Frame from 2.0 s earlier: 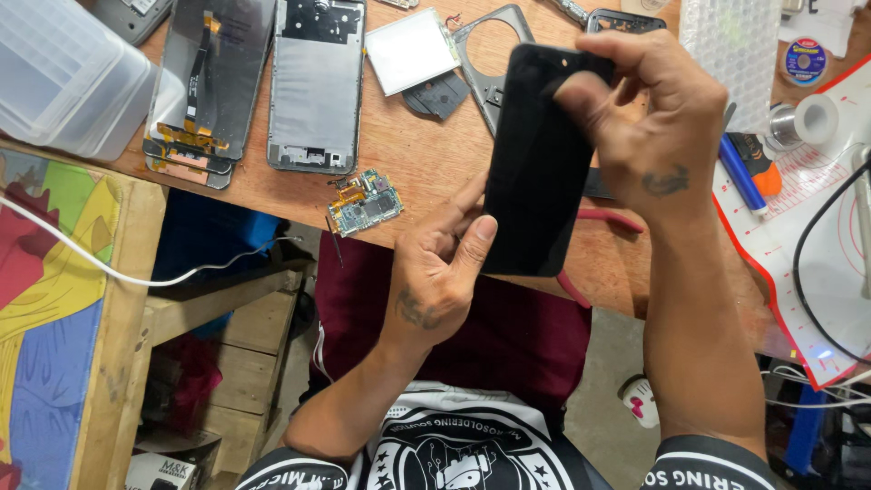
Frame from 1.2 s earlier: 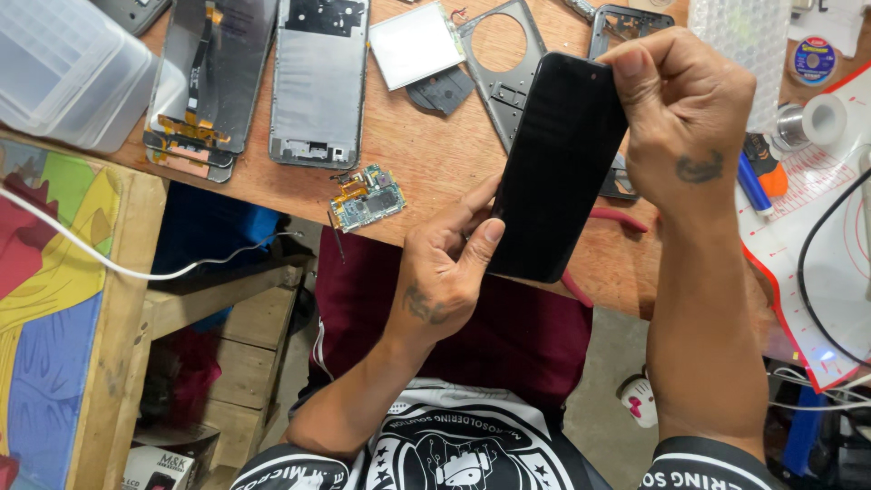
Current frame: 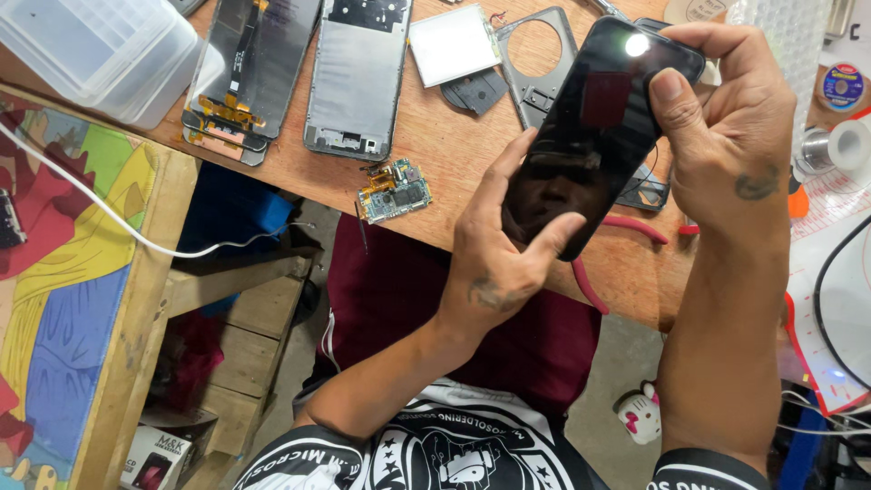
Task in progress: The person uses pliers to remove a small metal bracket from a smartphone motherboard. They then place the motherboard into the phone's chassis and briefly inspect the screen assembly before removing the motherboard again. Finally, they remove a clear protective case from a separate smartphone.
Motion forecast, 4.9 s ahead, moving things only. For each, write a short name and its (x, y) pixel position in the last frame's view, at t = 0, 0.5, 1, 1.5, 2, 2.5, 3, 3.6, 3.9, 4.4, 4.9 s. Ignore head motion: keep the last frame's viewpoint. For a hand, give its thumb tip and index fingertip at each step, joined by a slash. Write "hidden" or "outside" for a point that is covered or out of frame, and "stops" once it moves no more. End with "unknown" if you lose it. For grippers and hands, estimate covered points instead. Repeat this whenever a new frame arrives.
smartphone chassis with black screen and orange ribbon: (599, 139) (606, 136) (623, 129) (620, 128) (556, 142) (556, 151) (540, 161) (547, 154) (545, 149) (548, 194) (558, 187)
small motherboard with orange flex cables: (395, 192) (395, 192) (395, 192) (395, 192) (395, 192) (395, 192) (395, 192) (371, 210) (374, 212) (465, 170) (614, 107)
left hand: (575, 219)/(532, 134) (544, 188)/(538, 137) (626, 221)/(548, 97) (589, 216)/(576, 114) (502, 173)/(572, 150) (522, 185)/(565, 157) (528, 175)/(555, 167) (526, 234)/(518, 193) (520, 234)/(512, 194) (526, 199)/(529, 201) (545, 194)/(563, 187)
right hand: (659, 74)/(674, 44) (673, 72)/(687, 51) (684, 64)/(700, 42) (799, 77)/(718, 47) (623, 106)/(643, 57) (585, 132)/(633, 54) (562, 122)/(597, 86) (433, 217)/(410, 174) (409, 219)/(396, 171) (507, 173)/(508, 139) (651, 111)/(670, 82)

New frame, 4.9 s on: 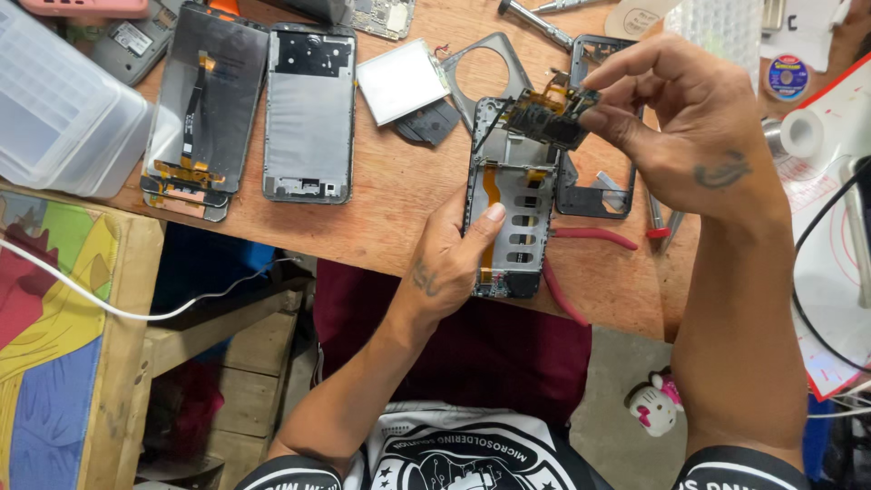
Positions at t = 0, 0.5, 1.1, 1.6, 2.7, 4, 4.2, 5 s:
smartphone chassis with black screen and orange ribbon: (512, 197) (518, 198) (520, 198) (522, 202) (525, 206) stops
small motherboard with orange flex cables: (548, 116) (535, 136) (529, 138) (526, 141) (529, 143) stops
left hand: (499, 206)/(519, 196) (509, 206)/(525, 196) (509, 204)/(527, 199) (510, 207)/(529, 200) (512, 211)/(529, 211) (513, 220)/(530, 217) stops
right hand: (586, 115)/(598, 86) (573, 133)/(573, 105) (560, 135)/(566, 111) (555, 138)/(553, 111) (551, 155)/(548, 113) (559, 155)/(565, 117) (558, 150)/(564, 116) (550, 174)/(559, 115)

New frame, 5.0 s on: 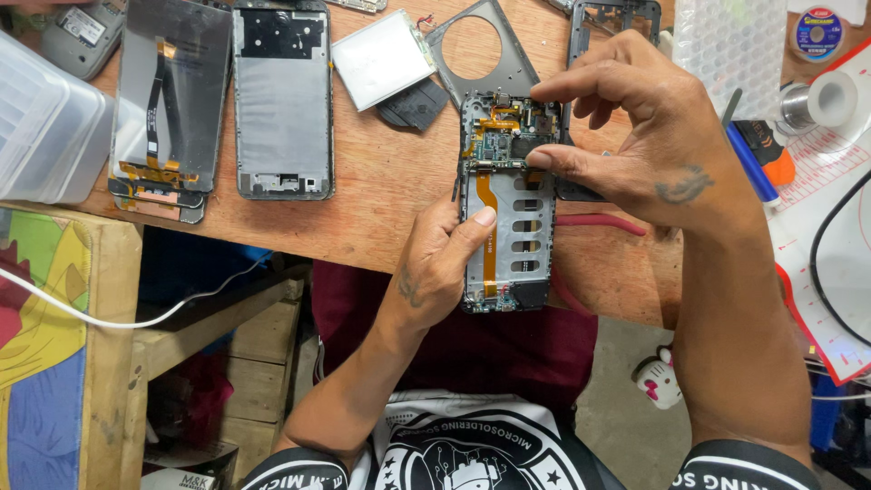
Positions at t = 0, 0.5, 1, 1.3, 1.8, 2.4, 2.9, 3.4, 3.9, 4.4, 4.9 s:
small motherboard with orange flex cables: (510, 135) (511, 136) (504, 141) (494, 138) (488, 138) (488, 141) (488, 143) (507, 138) (504, 144) (504, 144) (507, 137)
left hand: (487, 213)/(513, 209) (487, 212)/(516, 207) (491, 212)/(513, 210) (493, 215)/(508, 214) (497, 218)/(505, 216) (497, 219)/(506, 218) (497, 222)/(507, 219) (477, 199)/(503, 204) (472, 177)/(479, 234) (474, 175)/(481, 236) (477, 209)/(500, 220)
right hand: (532, 163)/(541, 94) (531, 177)/(536, 104) (520, 147)/(531, 128) (498, 168)/(507, 149) (494, 173)/(503, 152) (496, 167)/(519, 128) (494, 165)/(515, 129) (557, 114)/(566, 82) (537, 160)/(545, 98) (540, 160)/(548, 100) (545, 143)/(555, 105)

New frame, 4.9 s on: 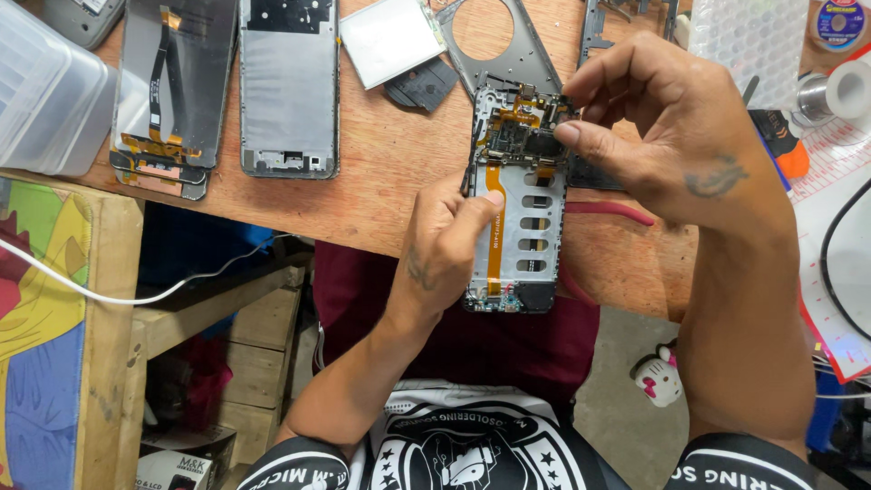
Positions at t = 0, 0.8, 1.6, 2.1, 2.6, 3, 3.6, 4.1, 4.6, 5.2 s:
smartphone chassis with black screen and orange ribbon: (516, 200) (523, 208) (524, 217) (525, 217) (525, 215) (525, 215) (383, 245) (307, 232) (419, 172) (613, 67)
small motherboard with orange flex cables: (524, 125) (526, 138) (534, 149) (540, 149) (541, 148) (545, 132) (451, 137) (586, 41) outside outside
left hand: (490, 198)/(512, 210) (504, 199)/(527, 207) (505, 184)/(503, 231) (505, 182)/(500, 234) (500, 186)/(495, 231) (511, 208)/(521, 219) (370, 252)/(391, 241) (319, 253)/(325, 227) (425, 193)/(415, 163) (615, 70)/(573, 24)
right hand: (563, 133)/(575, 94) (562, 135)/(564, 101) (576, 150)/(577, 116) (589, 140)/(582, 117) (586, 133)/(581, 112) (594, 114)/(595, 89) (494, 135)/(498, 123) (645, 33)/(657, 22) outside outside

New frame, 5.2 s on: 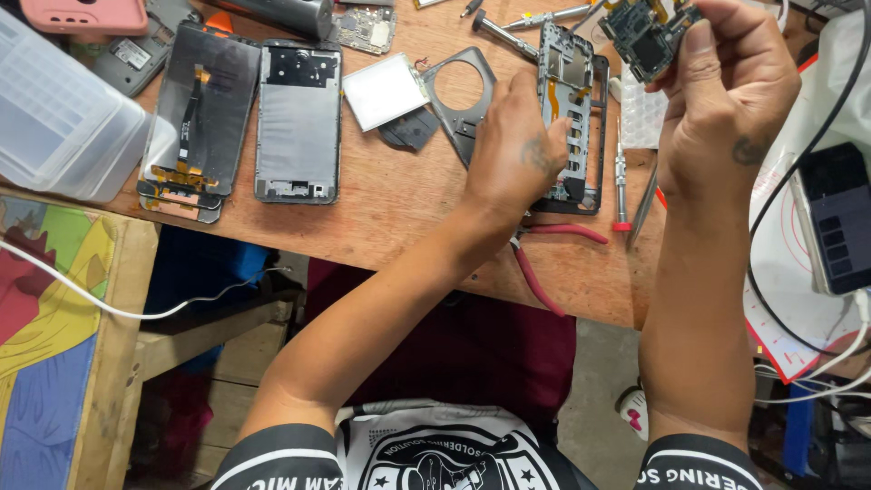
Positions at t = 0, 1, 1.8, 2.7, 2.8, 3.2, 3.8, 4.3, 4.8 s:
smartphone chassis with black screen and orange ribbon: (565, 116) (546, 91) (477, 82) (476, 96) (480, 97) (492, 100) (491, 105) (496, 132) (509, 134)
small motherboard with orange flex cables: (645, 34) (639, 35) (514, 93) (518, 100) (523, 99) (533, 108) (534, 115) (575, 82) (560, 80)
gray phone back cover with round cutout: (470, 116) (470, 116) (431, 89) (416, 93) (420, 97) (435, 91) (436, 90) (443, 106) hidden
black plastic phone midframe: (585, 136) (585, 136) (493, 154) (483, 168) (492, 170) (495, 174) (487, 178) (476, 195) (508, 194)
flat silver battery: (385, 91) (385, 91) (385, 91) (374, 84) (372, 86) (384, 77) (392, 75) (399, 86) (410, 73)
left hand: (566, 117)/(533, 88) (535, 91)/(515, 73) (455, 113)/(408, 69) (470, 147)/(432, 107) (475, 146)/(434, 106) (477, 123)/(452, 100) (461, 107)/(446, 92) (457, 131)/(451, 104) (473, 137)/(429, 100)
right hand: (698, 25)/(692, 18) (687, 22)/(677, 23) (548, 80)/(538, 87) (551, 85)/(542, 89) (556, 83)/(550, 86) (564, 91)/(556, 94) (567, 97)/(558, 100) (614, 64)/(597, 65) (602, 58)/(588, 63)

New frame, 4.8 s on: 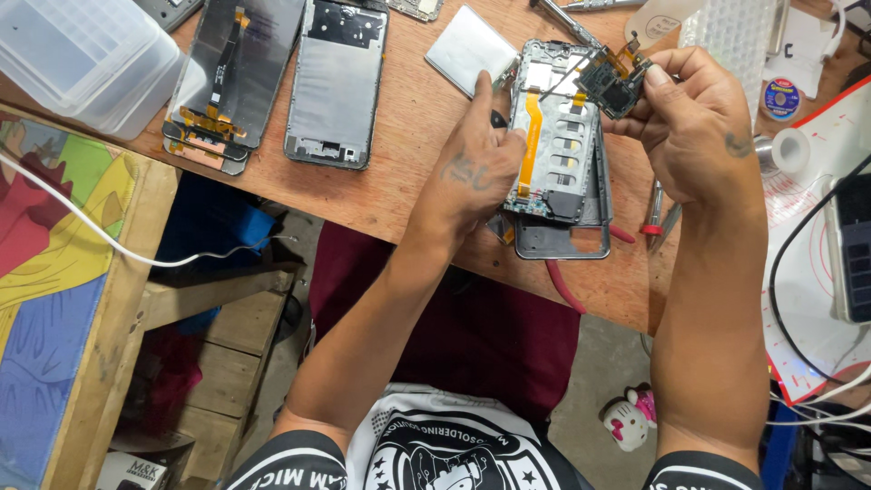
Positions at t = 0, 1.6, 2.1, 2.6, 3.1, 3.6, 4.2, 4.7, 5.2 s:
smartphone chassis with black screen and orange ribbon: (553, 131) (557, 152) (514, 116) (562, 119) (384, 76) (318, 80) (311, 77) (305, 89) (305, 89)
small motherboard with orange flex cables: (612, 82) hidden (613, 67) (619, 70) (625, 74) (581, 101) (585, 103) (588, 107) (594, 112)
black plastic phone midframe: (563, 191) (541, 225) (510, 197) (561, 203) (400, 160) (316, 146) (312, 142) (301, 153) (301, 153)
black rounded camera cover: hidden (478, 185) (478, 185) (478, 185) (478, 185) (478, 185) (478, 185) (478, 185) (462, 174)
left hand: (518, 129)/(472, 85) (523, 149)/(542, 89) (471, 123)/(473, 44) (516, 125)/(510, 37) (346, 80)/outside (274, 75)/(290, 16) (272, 90)/(261, 31) (498, 209)/(492, 148) (495, 195)/(477, 140)

